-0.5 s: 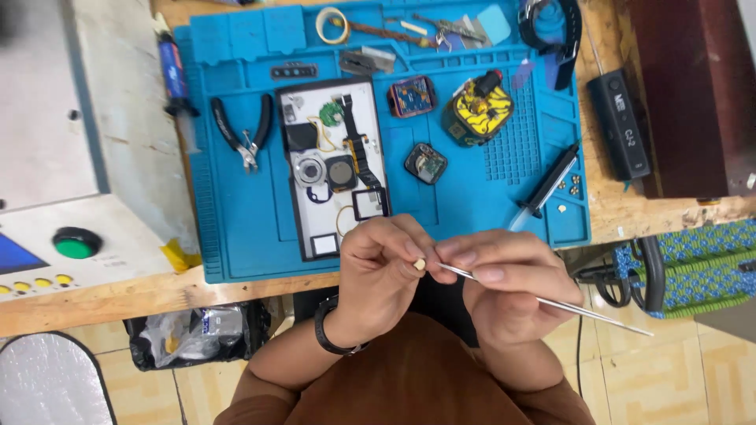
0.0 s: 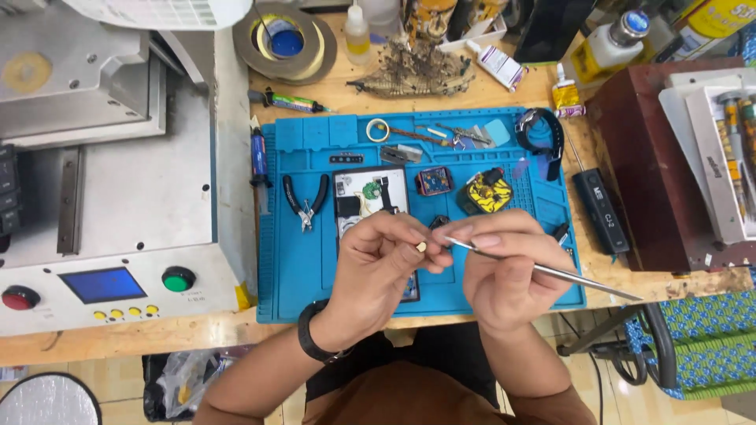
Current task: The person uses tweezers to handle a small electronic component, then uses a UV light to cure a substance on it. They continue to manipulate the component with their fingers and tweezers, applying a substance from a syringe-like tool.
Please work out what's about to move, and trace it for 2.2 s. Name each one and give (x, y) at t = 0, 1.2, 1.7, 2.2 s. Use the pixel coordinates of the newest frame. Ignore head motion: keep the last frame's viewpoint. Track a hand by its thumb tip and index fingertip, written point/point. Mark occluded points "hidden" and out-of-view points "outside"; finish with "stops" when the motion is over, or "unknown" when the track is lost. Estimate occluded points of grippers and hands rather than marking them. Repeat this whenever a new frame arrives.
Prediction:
small gold electronic component: (422, 247) (405, 251) stops
long silver tweezers: (543, 269) (501, 283) stops
left hand: (413, 239)/(414, 236) (400, 251)/(400, 247) stops
right hand: (520, 266)/(476, 251) (480, 291)/(454, 272) (466, 280)/(451, 273) (458, 285)/(448, 271)

